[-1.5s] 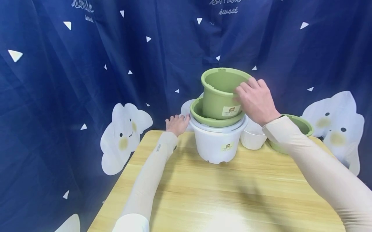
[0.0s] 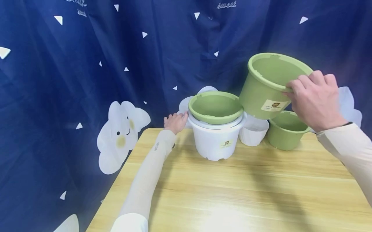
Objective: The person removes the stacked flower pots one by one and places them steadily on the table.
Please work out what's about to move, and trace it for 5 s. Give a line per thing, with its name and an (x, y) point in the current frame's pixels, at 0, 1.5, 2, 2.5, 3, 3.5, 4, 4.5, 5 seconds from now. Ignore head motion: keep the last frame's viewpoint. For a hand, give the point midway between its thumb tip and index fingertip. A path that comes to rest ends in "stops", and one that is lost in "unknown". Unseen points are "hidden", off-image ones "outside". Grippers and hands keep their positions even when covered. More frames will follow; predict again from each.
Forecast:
medium green flower pot: (273, 86) (311, 134) (311, 149) (309, 155) (311, 154) (314, 152) stops
right hand: (289, 87) (328, 140) (322, 154) (319, 166) (319, 167) (307, 146) (266, 128) (233, 119) (223, 123)

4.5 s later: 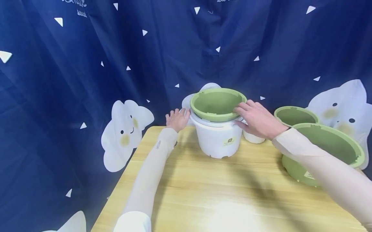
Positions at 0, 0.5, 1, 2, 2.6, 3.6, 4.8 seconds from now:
large green flower pot: (218, 106) (218, 106) (218, 105) (220, 102) (219, 103) (220, 97) (228, 81)
right hand: (235, 117) (225, 121) (223, 119) (221, 119) (222, 115) (227, 103) (240, 78)

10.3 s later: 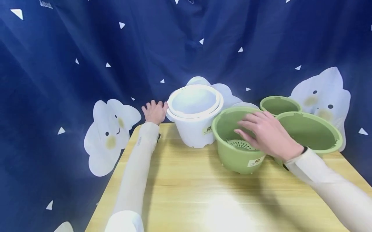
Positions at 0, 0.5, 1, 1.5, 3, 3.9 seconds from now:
white flower pot: (194, 102) (194, 102) (194, 103) (194, 104) (193, 94) (187, 87)
right hand: (236, 129) (203, 113) (197, 120) (195, 120) (204, 95) (209, 85)

